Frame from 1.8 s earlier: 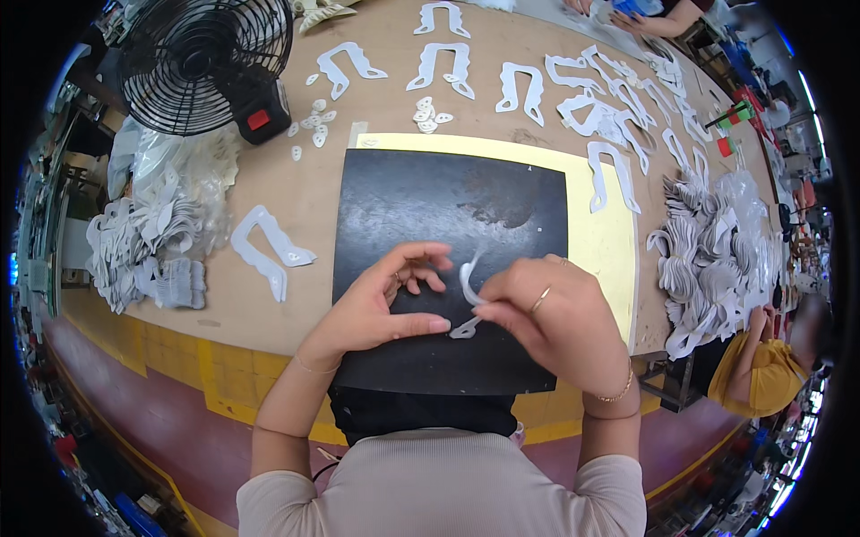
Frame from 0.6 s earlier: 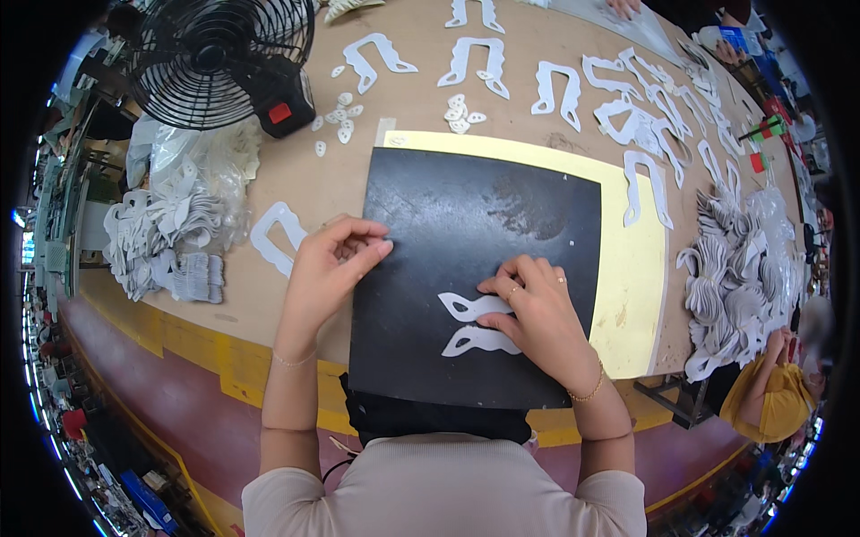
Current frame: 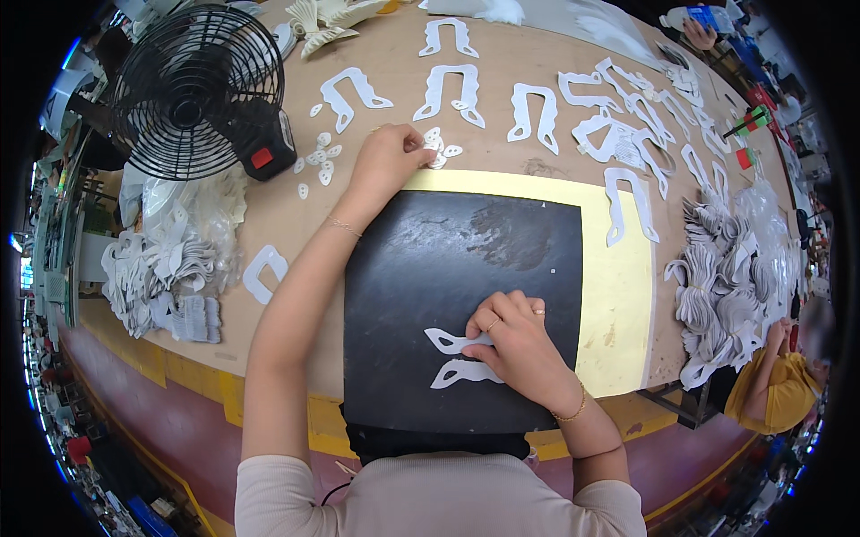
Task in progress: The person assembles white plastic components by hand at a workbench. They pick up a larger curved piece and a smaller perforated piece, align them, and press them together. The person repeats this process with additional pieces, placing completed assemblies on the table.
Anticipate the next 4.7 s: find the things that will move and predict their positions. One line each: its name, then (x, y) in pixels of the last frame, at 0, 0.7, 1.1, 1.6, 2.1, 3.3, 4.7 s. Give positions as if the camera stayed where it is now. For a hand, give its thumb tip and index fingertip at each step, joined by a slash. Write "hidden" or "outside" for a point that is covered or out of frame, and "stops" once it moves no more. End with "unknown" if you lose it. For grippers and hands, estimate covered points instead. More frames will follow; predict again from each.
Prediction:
white U-shaped curved piece: (470, 345) (470, 340) (469, 341) (472, 338) (475, 336) (489, 332) (486, 341)
small white perforated piece: hidden hidden (433, 163) (446, 299) (445, 295) (417, 367) (453, 365)
left hand: (427, 153)/(414, 146) (430, 153)/(421, 150) (426, 167)/(434, 155) (438, 289)/(444, 281) (438, 296)/(444, 283) (409, 376)/(409, 364) (427, 381)/(430, 363)
right hand: (467, 352)/(474, 336) (467, 351)/(465, 331) (466, 352)/(464, 332) (468, 351)/(468, 329) (470, 349)/(468, 329) (467, 384)/(465, 359) (484, 377)/(484, 368)

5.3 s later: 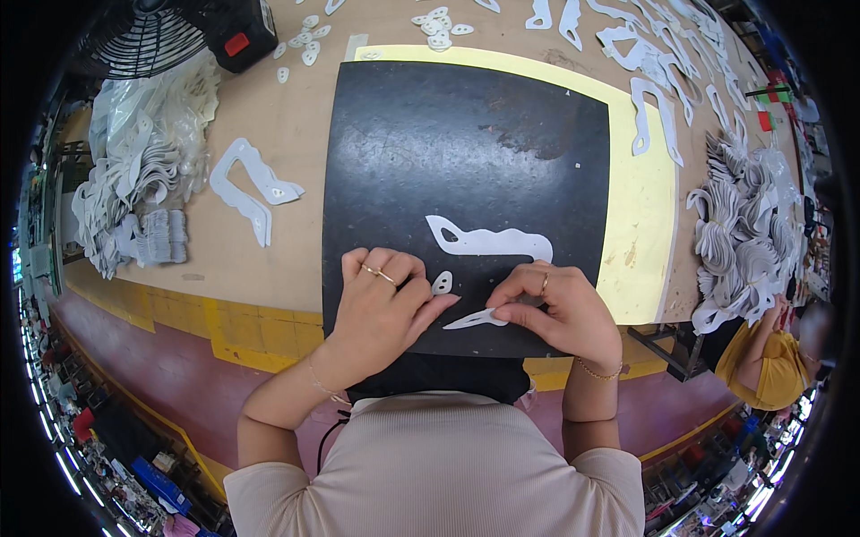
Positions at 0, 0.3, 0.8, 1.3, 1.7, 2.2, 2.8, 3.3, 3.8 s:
small white perforated piece: (442, 283) (445, 294) (451, 290) (460, 288) stops
left hand: (431, 301)/(444, 285) (417, 293)/(439, 283) (443, 302)/(444, 282) (442, 314)/(432, 298) (438, 316)/(432, 305) (438, 311)/(432, 303) (436, 306)/(431, 299) stops
right hand: (494, 310)/(493, 302) (498, 298)/(495, 287) (501, 283)/(503, 273) (488, 290)/(487, 277) (483, 299)/(487, 276) (484, 297)/(488, 283) (479, 298)/(486, 288) stops

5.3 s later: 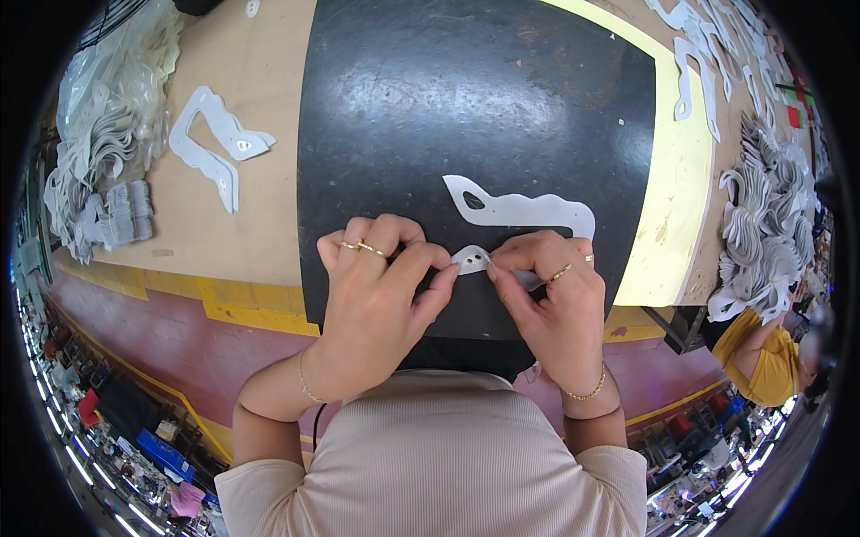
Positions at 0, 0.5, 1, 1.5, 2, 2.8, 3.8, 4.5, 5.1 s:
white U-shaped curved piece: (527, 211) (527, 211) (526, 209) (514, 262) (513, 263) (508, 264) (512, 283) (511, 279) (530, 218)
left hand: (443, 276)/(440, 263) (451, 314)/(462, 292) (455, 329)/(471, 306) (467, 323)/(469, 312) (468, 323)/(459, 325) (478, 325)/(480, 307) (475, 327)/(469, 315) (463, 327)/(467, 322) (432, 253)/(436, 238)
right hand: (495, 270)/(501, 266) (495, 269)/(503, 265) (497, 269)/(507, 265) (506, 261)/(510, 236) (505, 254)/(514, 240) (507, 256)/(518, 244) (500, 251)/(506, 239) (509, 252)/(513, 239) (474, 316)/(487, 255)

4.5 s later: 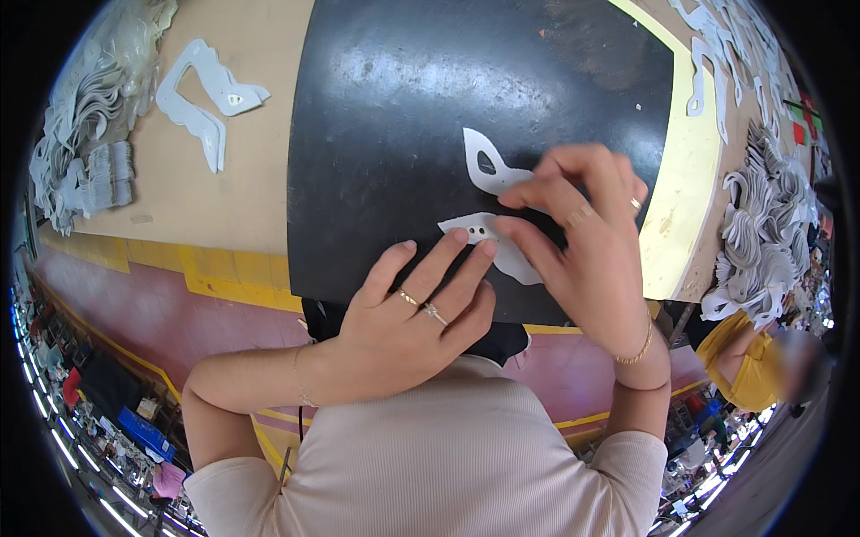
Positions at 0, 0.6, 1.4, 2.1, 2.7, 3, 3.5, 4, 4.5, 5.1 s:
white U-shaped curved piece: (513, 258) (537, 195) (534, 196) (536, 195) (536, 201) (541, 195) (535, 189) (532, 190) (545, 223) (564, 273)
small white perforated piece: (477, 231) (461, 229) (458, 229) (462, 229) (461, 237) (462, 229) (466, 227) (466, 227) (511, 225) (569, 245)
left hand: (458, 307)/(462, 302) (430, 225)/(436, 208) (437, 226)/(436, 216) (437, 227)/(446, 200) (438, 299)/(438, 295) (436, 292)/(441, 282) (427, 290)/(440, 285) (417, 262)/(434, 238) (454, 289)/(447, 178) (539, 255)/(553, 253)
right hand: (513, 229)/(520, 214) (470, 295)/(488, 230) (466, 290)/(486, 231) (471, 275)/(482, 228) (495, 276)/(480, 233) (503, 269)/(483, 228) (512, 278)/(488, 232) (510, 259)/(509, 207) (533, 262)/(546, 223) (591, 260)/(585, 215)

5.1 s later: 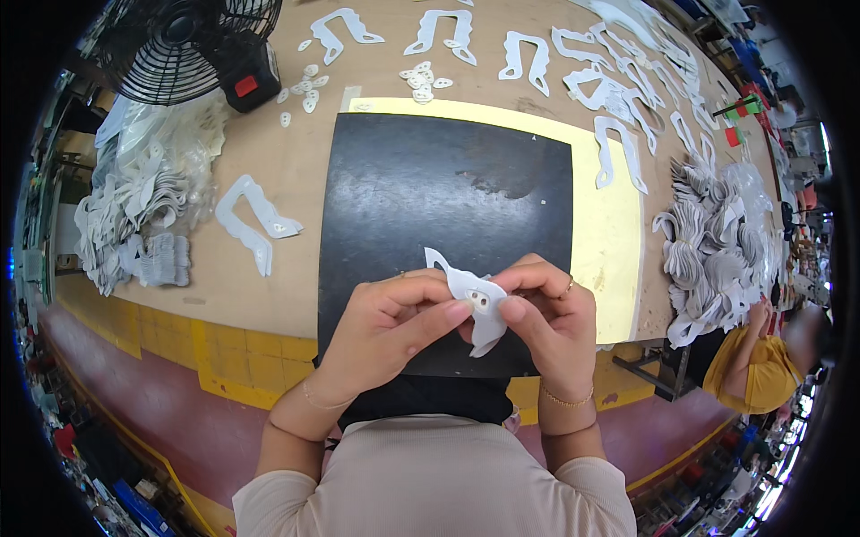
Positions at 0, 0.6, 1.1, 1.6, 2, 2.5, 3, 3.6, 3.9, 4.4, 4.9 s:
white U-shaped curved piece: (478, 315) (466, 346) (465, 346) (432, 360) (418, 358) (419, 360) (401, 341) stops
small white perforated piece: (478, 299) (479, 319) (478, 322) (382, 326) (364, 298) (376, 291) (379, 289) (388, 293) stops
left hand: (460, 307)/(473, 308) (454, 319)/(454, 330) (453, 321)/(451, 333) (385, 331)/(375, 319) (358, 312)/(345, 275) (366, 335)/(371, 306) (372, 336)/(373, 301) (382, 343)/(384, 307) stops
right hand: (492, 305)/(484, 281) (491, 311)/(482, 310) (489, 312)/(486, 315) (454, 301)/(465, 280) (438, 309)/(457, 285) (445, 311)/(466, 284) (419, 306)/(420, 289) (403, 298)/(413, 293) stops

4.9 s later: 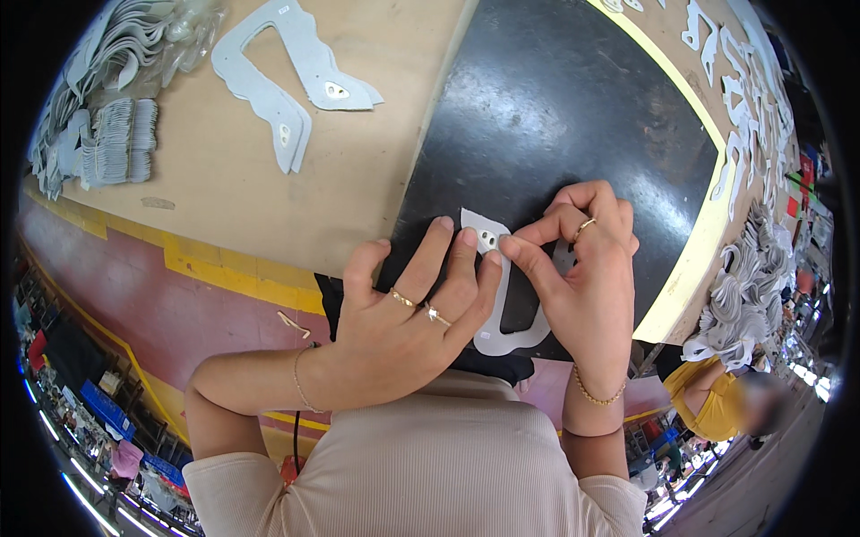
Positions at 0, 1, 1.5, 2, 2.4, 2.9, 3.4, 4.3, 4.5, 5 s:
white U-shaped curved piece: (493, 311) (494, 311) (495, 310) (492, 308) (491, 310) (491, 309) (490, 308) (484, 289) (493, 265) (494, 258)
left hand: (458, 292)/(478, 263) (457, 295)/(480, 258) (459, 293)/(484, 254) (444, 293)/(483, 255) (444, 290)/(479, 252) (438, 292)/(466, 263) (446, 291)/(460, 263) (450, 239)/(447, 211) (451, 241)/(461, 213) (447, 234)/(460, 210)
right hand: (510, 247)/(524, 240) (510, 229)/(525, 217) (512, 224)/(524, 210) (509, 213)/(517, 204) (502, 201)/(515, 199) (500, 200)/(512, 200) (505, 201)/(516, 187) (451, 329)/(471, 255) (453, 316)/(477, 251) (454, 318)/(473, 249)

